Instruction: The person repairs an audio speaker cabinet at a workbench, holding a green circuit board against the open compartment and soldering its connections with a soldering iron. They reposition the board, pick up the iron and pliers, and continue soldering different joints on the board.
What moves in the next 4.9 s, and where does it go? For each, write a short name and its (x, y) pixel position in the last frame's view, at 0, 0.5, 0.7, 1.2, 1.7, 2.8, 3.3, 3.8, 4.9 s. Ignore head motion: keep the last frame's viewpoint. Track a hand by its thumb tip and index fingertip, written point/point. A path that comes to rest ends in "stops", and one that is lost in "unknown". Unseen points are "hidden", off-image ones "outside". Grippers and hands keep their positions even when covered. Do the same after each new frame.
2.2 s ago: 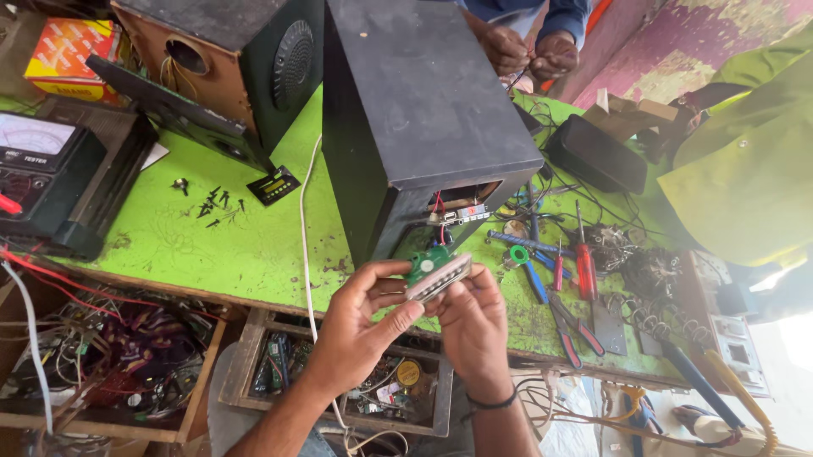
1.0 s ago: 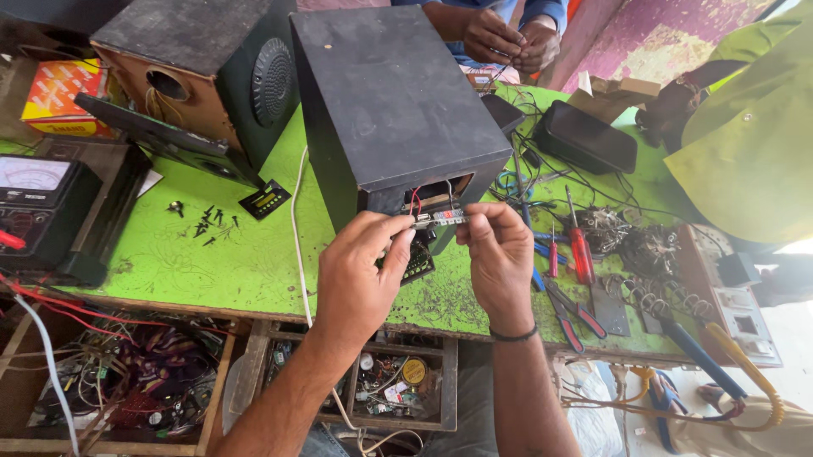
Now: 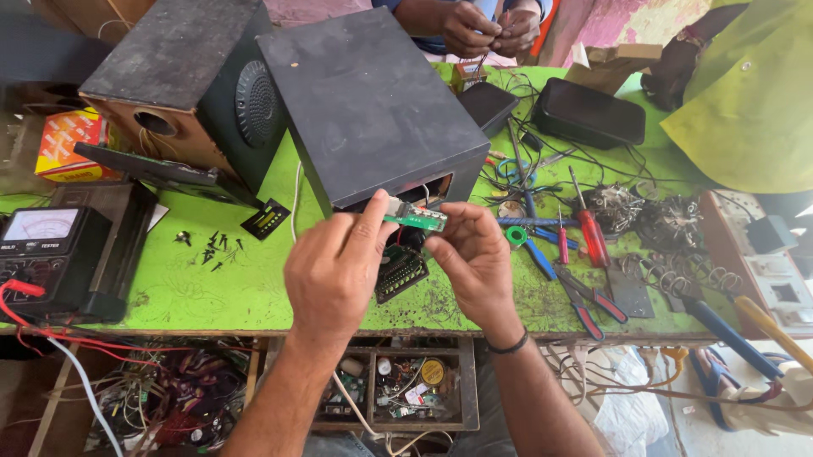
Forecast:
narrow green circuit board with USB port: (415, 217) (399, 222) (392, 221) (362, 230) (330, 227) (344, 222) (348, 214) (354, 214) (351, 207)
yellow soldering iron: (760, 317) (760, 317) (760, 317) (760, 317) (760, 317) hidden (555, 237) (546, 236) (538, 286)
left hand: (393, 231)/(382, 192) (383, 242)/(354, 214) (380, 243)/(346, 215) (351, 262)/(308, 230) (307, 261)/(272, 232) (335, 238)/(302, 210) (351, 234)/(308, 213) (351, 236)/(322, 210) (348, 226)/(322, 209)
right hand: (430, 241)/(442, 210) (423, 229)/(429, 195) (417, 226)/(423, 192) (429, 291)/(443, 252) (556, 379)/(605, 364) outside (554, 238)/(560, 229) (554, 240)/(554, 234) (589, 285)/(560, 281)

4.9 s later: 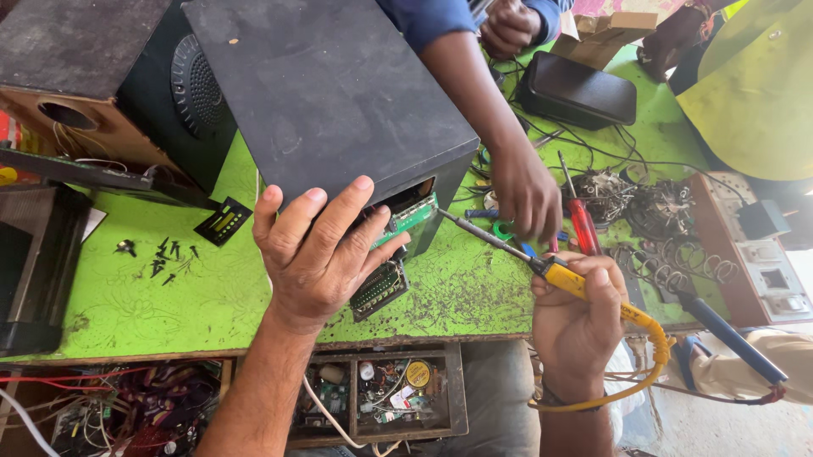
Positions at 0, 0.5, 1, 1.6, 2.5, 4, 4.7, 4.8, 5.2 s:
yellow soldering iron: (563, 277) (556, 266) (554, 263) (551, 257) (483, 435) (424, 398) (428, 395) stops
pliers with red and black handles: (586, 298) (586, 298) (586, 298) (586, 298) (586, 298) (501, 327) (481, 322) stops
left hand: (403, 235)/(384, 223) (402, 234)/(383, 222) (402, 233)/(385, 222) (402, 232)/(385, 222) (466, 416)/(499, 422) (446, 396)/(419, 384) (446, 389)/(420, 385) stops
right hand: (604, 274)/(580, 272) (590, 256)/(572, 258) (583, 255)/(573, 256) (575, 246)/(570, 248) (469, 432)/(485, 435) (509, 353)/(537, 354) (493, 346)/(518, 337) (493, 346)/(518, 337) (494, 342)/(514, 325)

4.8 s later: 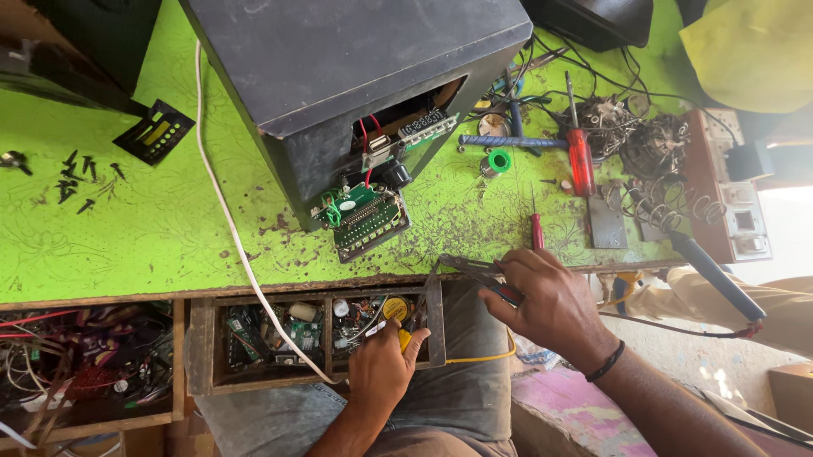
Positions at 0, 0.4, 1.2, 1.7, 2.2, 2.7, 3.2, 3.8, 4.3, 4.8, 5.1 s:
pliers with red and black handles: (483, 275) (483, 271) (481, 266) (479, 265) stops
right hand: (484, 296)/(511, 285) (487, 291)/(508, 273) (484, 288)/(510, 280) (478, 287)/(508, 279) (476, 290)/(508, 284) (478, 281)/(507, 272) (481, 281)/(510, 277) (480, 280)/(499, 256) (485, 281)/(514, 287) (481, 278)/(504, 262) (480, 276)/(503, 255)

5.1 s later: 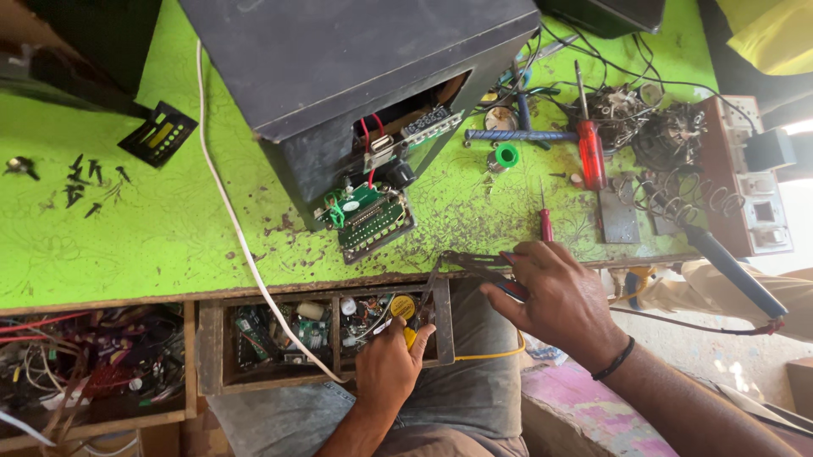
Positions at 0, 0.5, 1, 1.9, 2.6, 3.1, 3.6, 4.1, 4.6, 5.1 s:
yellow soldering iron: (410, 335) (411, 335) (410, 334) (410, 333) (410, 333) (410, 333) (411, 332) (413, 331) (443, 360) (542, 314)
pliers with red and black handles: (486, 270) (484, 268) (488, 266) (487, 260) (486, 268) (506, 270) (495, 272) (531, 291) (619, 233) (651, 249)
left hand: (430, 328)/(402, 326) (432, 328)/(403, 328) (433, 327)/(403, 326) (432, 326)/(404, 326) (432, 326)/(404, 329) (433, 327)/(405, 327) (434, 326)/(405, 329) (434, 324)/(405, 318) (473, 369)/(451, 344) (584, 336)/(575, 358)
right hand: (485, 289)/(510, 265) (486, 288)/(515, 284) (484, 290)/(512, 272) (486, 288)/(518, 287) (484, 293)/(515, 289) (499, 288)/(529, 290) (486, 291)/(513, 268) (501, 281)/(529, 281) (567, 225)/(598, 239) (542, 304)/(573, 272)

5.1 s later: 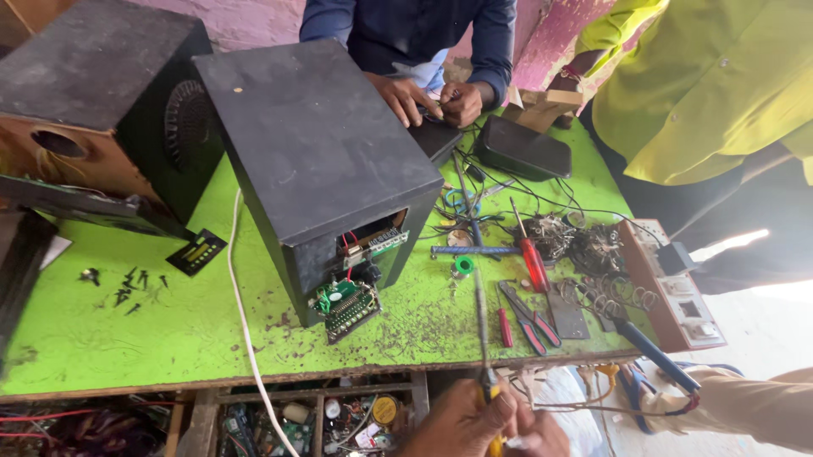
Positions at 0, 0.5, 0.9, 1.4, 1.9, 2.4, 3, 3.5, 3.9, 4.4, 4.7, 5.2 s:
green circuit board with grey faceplate: (348, 308) (348, 308) (348, 308) (348, 308) (348, 308) (348, 308) (348, 309) (337, 305) (334, 298) (343, 308) stops
yellow soldering iron: (492, 396) (598, 368) (510, 251) (500, 252) (497, 254) (568, 303) (591, 335) (523, 360) (509, 342) (544, 328) (540, 333) (499, 322)
left hand: (512, 402)/(516, 432) outside outside outside (402, 446)/(404, 441) (315, 393)/(317, 370) (341, 335)/(326, 317) (330, 328)/(324, 291) (335, 334)/(330, 300) (322, 328)/(295, 297) (378, 236)/(371, 233) (352, 254)/(329, 237)
right hand: (498, 392)/(523, 361) (596, 369)/(614, 353) (515, 249)/(521, 244) (498, 249)/(505, 245) (497, 251)/(503, 247) (584, 311)/(584, 297) (608, 355)/(613, 339) (560, 366)/(548, 360) (548, 343)/(531, 343) (578, 339)/(565, 333) (559, 356)/(556, 335) (520, 341)/(519, 323)

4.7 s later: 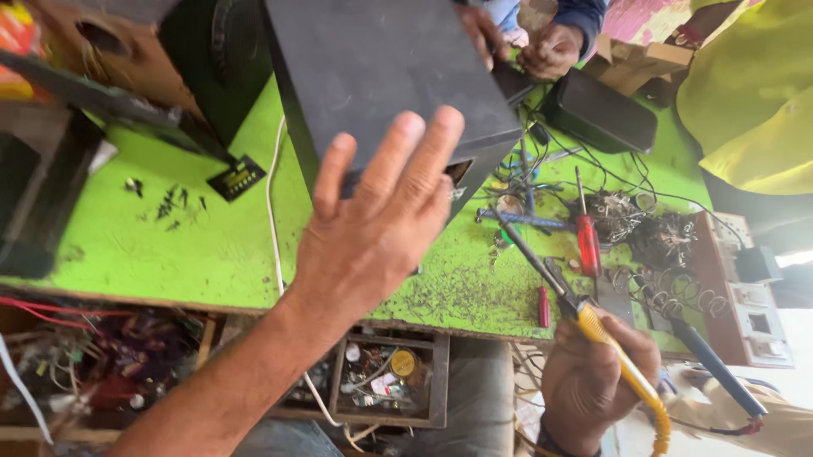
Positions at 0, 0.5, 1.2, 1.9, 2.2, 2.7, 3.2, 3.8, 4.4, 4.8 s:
yellow soldering iron: (591, 324) (547, 305) (543, 297) (542, 284) (542, 283) (542, 285) (542, 287) (540, 286) (552, 323) (527, 339)
left hand: (436, 195)/(430, 191) (404, 210)/(383, 188) (406, 208)/(385, 193) stops
right hand: (608, 353)/(608, 329) (567, 328)/(568, 309) (564, 321)/(562, 299) (561, 298)/(560, 283) (560, 294)/(562, 280) (563, 298)/(561, 284) (563, 301)/(562, 285) (566, 296)/(555, 284) (570, 344)/(567, 324) (510, 355)/(541, 345)

